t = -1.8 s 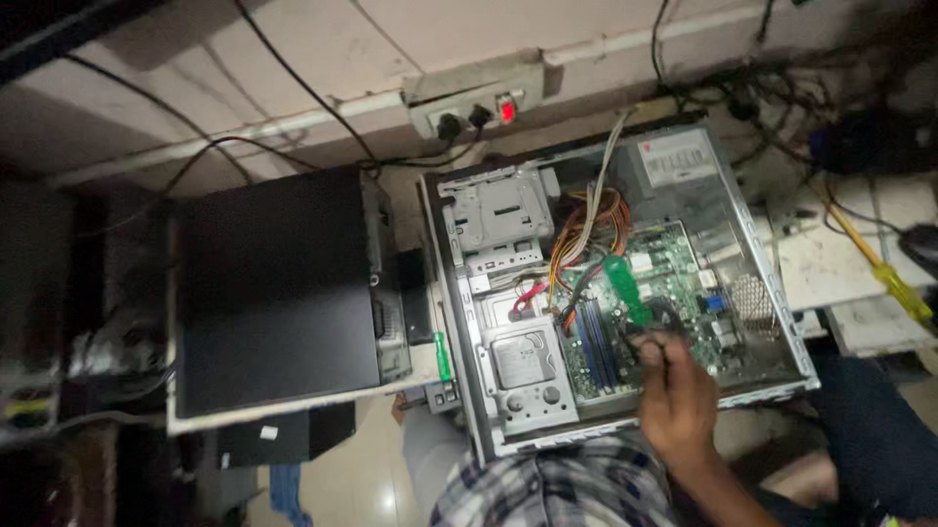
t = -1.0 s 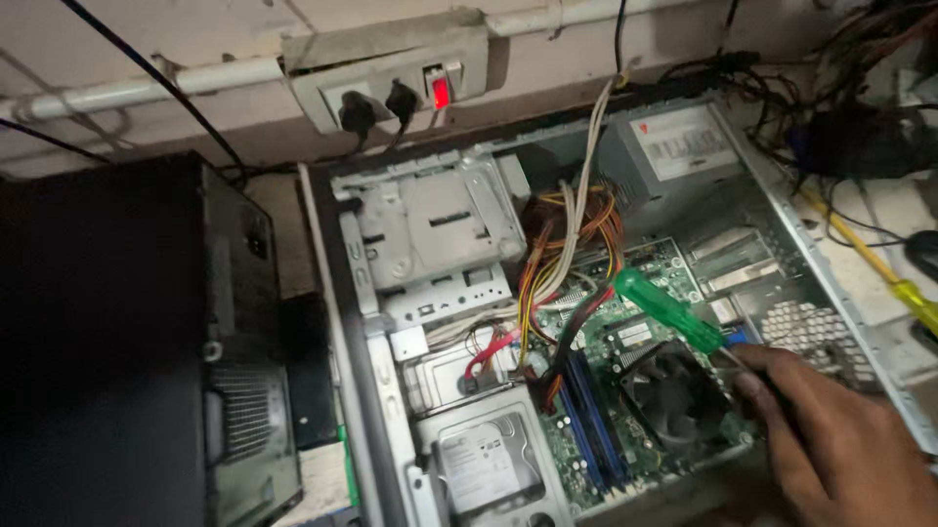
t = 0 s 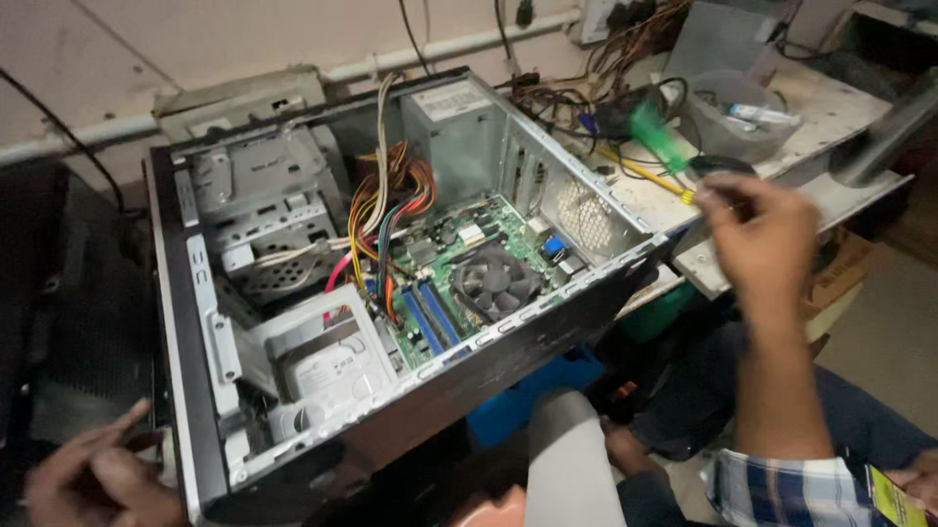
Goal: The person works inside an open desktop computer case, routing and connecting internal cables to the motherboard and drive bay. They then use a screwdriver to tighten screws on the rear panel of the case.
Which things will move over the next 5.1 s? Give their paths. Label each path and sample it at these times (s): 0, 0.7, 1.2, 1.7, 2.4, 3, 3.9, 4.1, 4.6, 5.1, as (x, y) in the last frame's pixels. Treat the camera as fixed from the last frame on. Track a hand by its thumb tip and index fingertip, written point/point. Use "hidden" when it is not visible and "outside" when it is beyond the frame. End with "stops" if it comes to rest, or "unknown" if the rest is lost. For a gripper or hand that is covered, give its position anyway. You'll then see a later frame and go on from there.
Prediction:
multicolored power cable bundle: (393, 217) (393, 217) (394, 272) (392, 260) (395, 253) (393, 258) (390, 265) (390, 267) hidden hidden
left hand: (133, 426)/(119, 423) (268, 180)/(276, 164) (324, 211)/(328, 194) (323, 201)/(327, 187) (327, 200)/(330, 191) (320, 202)/(328, 192) (311, 197)/(319, 185) (312, 198)/(319, 190) (319, 201)/(322, 189) (311, 186)/(314, 178)
right hand: (707, 197)/(713, 183) (509, 174)/(496, 146) (408, 297)/(377, 279) (401, 287)/(380, 275) (410, 288)/(393, 276) (401, 294)/(391, 278) (400, 296)/(389, 284) (401, 295)/(389, 281) (408, 296)/(409, 280) (406, 304)/(394, 276)

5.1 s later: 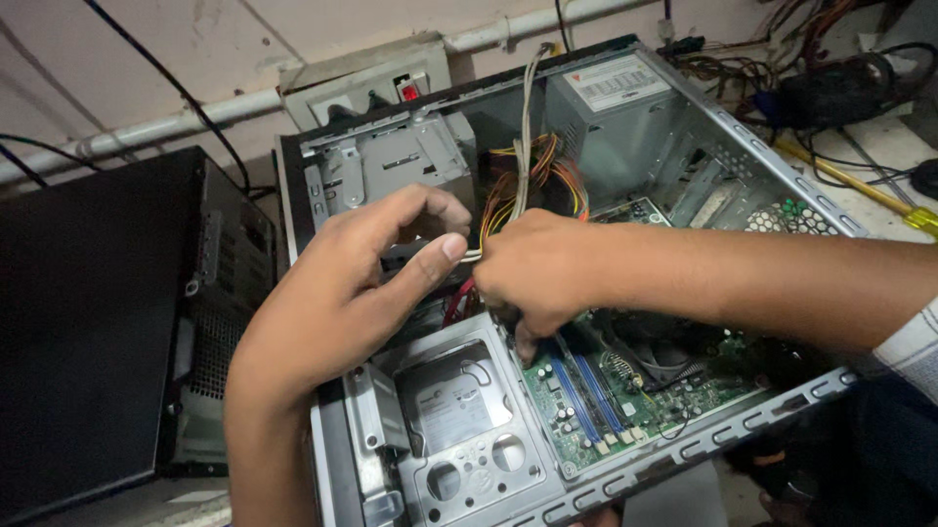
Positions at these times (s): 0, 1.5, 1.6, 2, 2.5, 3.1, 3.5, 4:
multicolored power cable bundle: hidden hidden (516, 296) (545, 248) (529, 269) (540, 255) (546, 249) (545, 249)
white cable bundle: (522, 190) (522, 190) (522, 190) (522, 190) (522, 190) (508, 216) (529, 230) (550, 237)
left hand: (463, 247)/(461, 228) (430, 252)/(432, 235) (432, 253)/(432, 237) (430, 244)/(432, 229) (438, 246)/(438, 225) (441, 244)/(438, 223) stops
right hand: (534, 354)/(520, 315) (519, 355)/(523, 328) (521, 342)/(511, 323) (554, 221)/(548, 202) (508, 269)/(511, 247) (533, 210)/(496, 158) (539, 205)/(510, 196) (526, 190)/(511, 187)

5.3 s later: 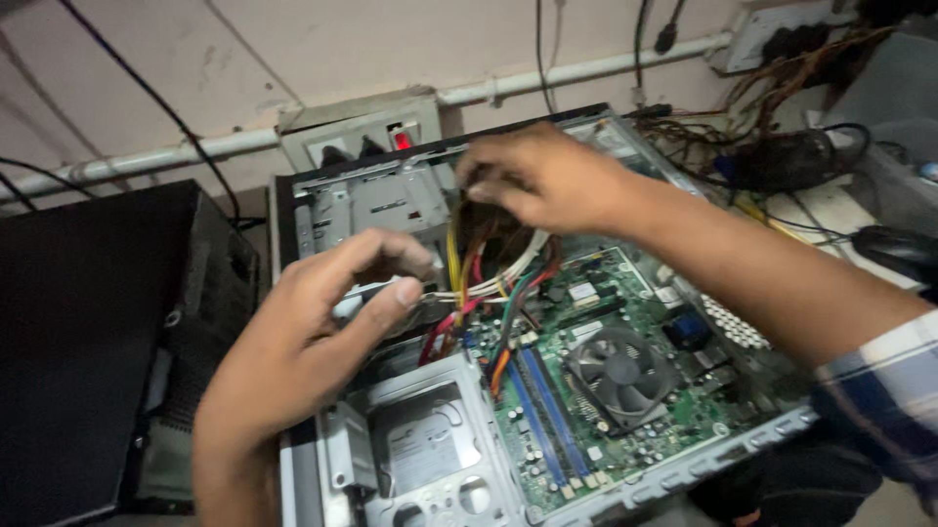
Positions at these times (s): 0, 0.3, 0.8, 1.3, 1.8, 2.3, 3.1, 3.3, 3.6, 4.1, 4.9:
yellow and black power cable: hidden hidden hidden hidden hidden hidden (526, 145) (526, 155) (547, 133) (539, 224) (561, 214)
multicolored power cable bundle: (522, 290) (522, 290) (530, 289) (485, 283) (516, 286) stops
white cable bundle: (529, 250) (546, 245) (516, 272) (522, 256) (528, 240) stops
left hand: (418, 290)/(425, 271) (416, 292)/(429, 271) (426, 288)/(436, 271) (433, 289)/(443, 267) (427, 296)/(432, 278) (424, 298)/(425, 280) (401, 302)/(410, 277) (407, 300)/(414, 276) (410, 290)/(420, 273) (408, 286)/(421, 268) (419, 285)/(429, 267)
right hand: (484, 192)/(467, 177) (532, 213)/(510, 212) (573, 308)/(539, 271) (504, 272)/(482, 255) (597, 230)/(583, 214) (520, 246)/(497, 234) (531, 138)/(524, 133) (529, 125)/(514, 121) (530, 139)/(504, 141) (518, 283)/(507, 277) (581, 304)/(586, 302)

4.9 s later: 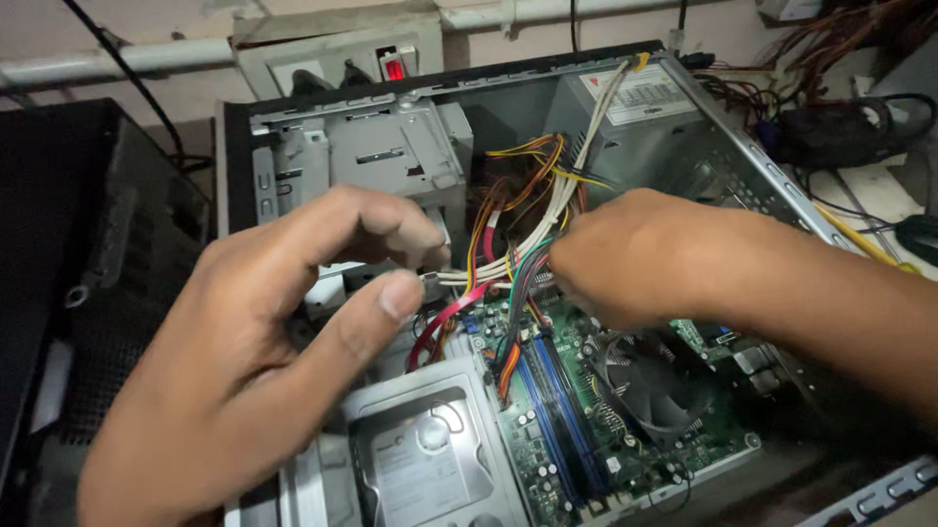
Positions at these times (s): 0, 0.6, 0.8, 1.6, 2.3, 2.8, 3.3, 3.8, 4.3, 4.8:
yellow and black power cable: (594, 181) (609, 145) (613, 145) (584, 223) (581, 209) (588, 174) (595, 155) (617, 140) (607, 156) (612, 159)
left hand: (416, 287)/(429, 255) (424, 327)/(419, 269) (401, 327)/(405, 272) (300, 295)/(303, 320) (332, 262)/(337, 251) (390, 262)/(381, 218) (388, 276)/(408, 241) (388, 289)/(410, 257) (316, 244)/(396, 245) (351, 275)/(382, 248)
right hand: (608, 297)/(612, 294) (650, 237)/(660, 236) (656, 232)/(667, 232) (608, 328)/(615, 322) (593, 349)/(589, 345) (600, 294)/(611, 294) (612, 279)/(600, 273) (641, 230)/(646, 223) (607, 275)/(619, 271) (625, 239)/(613, 240)

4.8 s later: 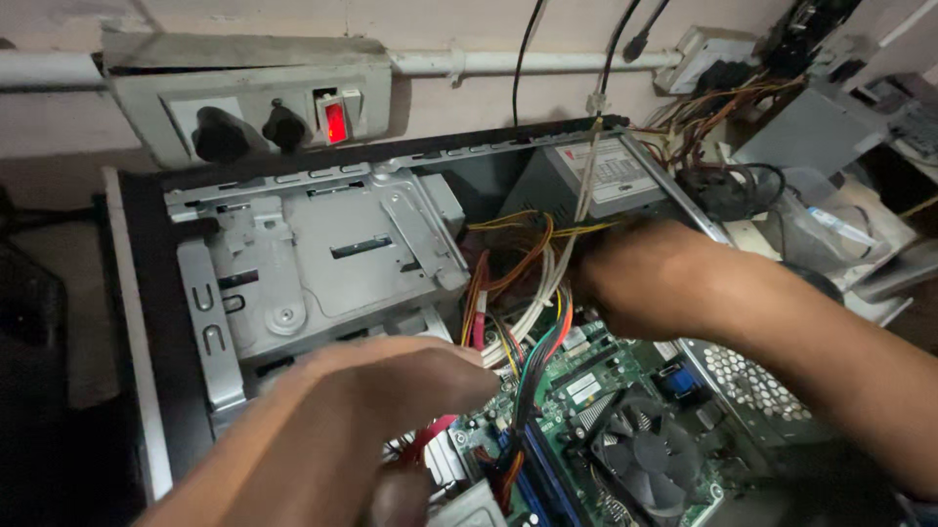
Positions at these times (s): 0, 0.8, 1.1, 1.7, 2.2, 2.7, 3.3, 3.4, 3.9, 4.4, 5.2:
yellow and black power cable: (604, 225) (604, 218) (611, 215) (622, 210) (611, 236) (595, 256) (612, 235) (632, 245) (648, 216) (614, 275) (591, 274)
multicolored power cable bundle: (539, 354) (539, 354) (539, 354) (529, 334) (530, 384) (546, 345) (584, 329) (563, 343) (528, 337) stops
white cable bundle: (548, 285) (548, 285) (548, 285) (555, 265) (553, 280) (556, 270) (562, 279) (563, 280) (544, 288) stops
left hand: (411, 403)/(459, 369) (526, 394)/(498, 349) (639, 397)/(592, 346) (523, 370)/(590, 260) (513, 427)/(563, 362) (519, 443)/(540, 363) (553, 372)/(550, 322) (560, 363)/(561, 311) (496, 330)/(455, 287) (568, 350)/(517, 293) (578, 347)/(542, 287)
right hand: (622, 305)/(602, 302) (629, 320)/(596, 323) (622, 320)/(606, 316) (619, 345)/(598, 335) (616, 381)/(601, 373) (622, 390)/(604, 392) (648, 362)/(636, 348) (657, 388)/(635, 376) (686, 328)/(662, 332) (683, 395)/(672, 395) (661, 390)/(646, 369)

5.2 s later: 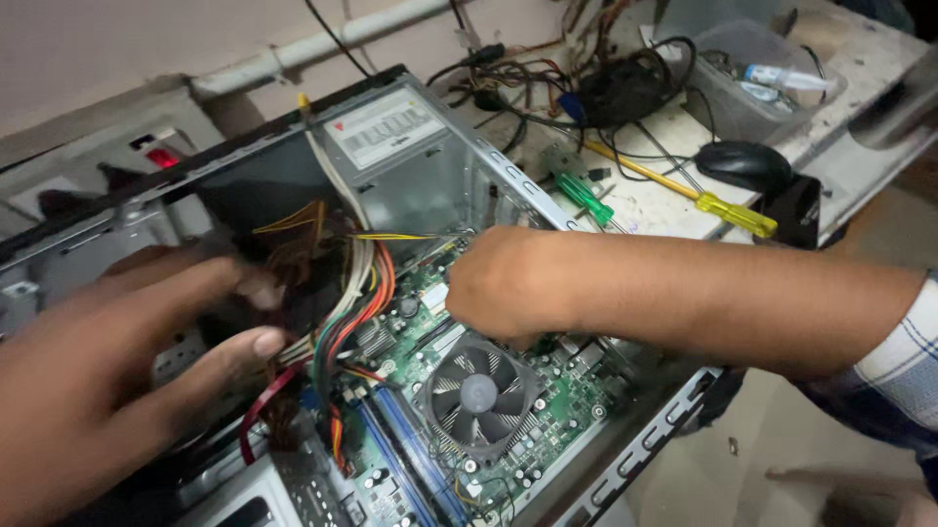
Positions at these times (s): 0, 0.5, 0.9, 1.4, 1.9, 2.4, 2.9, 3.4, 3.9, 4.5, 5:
yellow and black power cable: (418, 237) (417, 239) (420, 242) (420, 236) (419, 242) (417, 239) (418, 239) (427, 232) (411, 247) (455, 275) (455, 275)
left hand: (287, 337)/(273, 286) (274, 345)/(262, 292) (276, 347)/(253, 308) (284, 353)/(267, 307) (248, 355)/(260, 316) (273, 360)/(266, 312) (280, 365)/(269, 324) (268, 361)/(265, 307) (204, 330)/(182, 261) (53, 336)/(62, 290) (16, 303)/(40, 284)
right hand: (525, 327)/(511, 311) (526, 330)/(511, 316) (548, 340)/(519, 320) (537, 329)/(510, 313) (530, 331)/(510, 319) (525, 328)/(506, 317) (540, 332)/(516, 318) (506, 326)/(473, 311) (526, 353)/(451, 332) (540, 54)/(553, 51) (523, 147)/(540, 149)

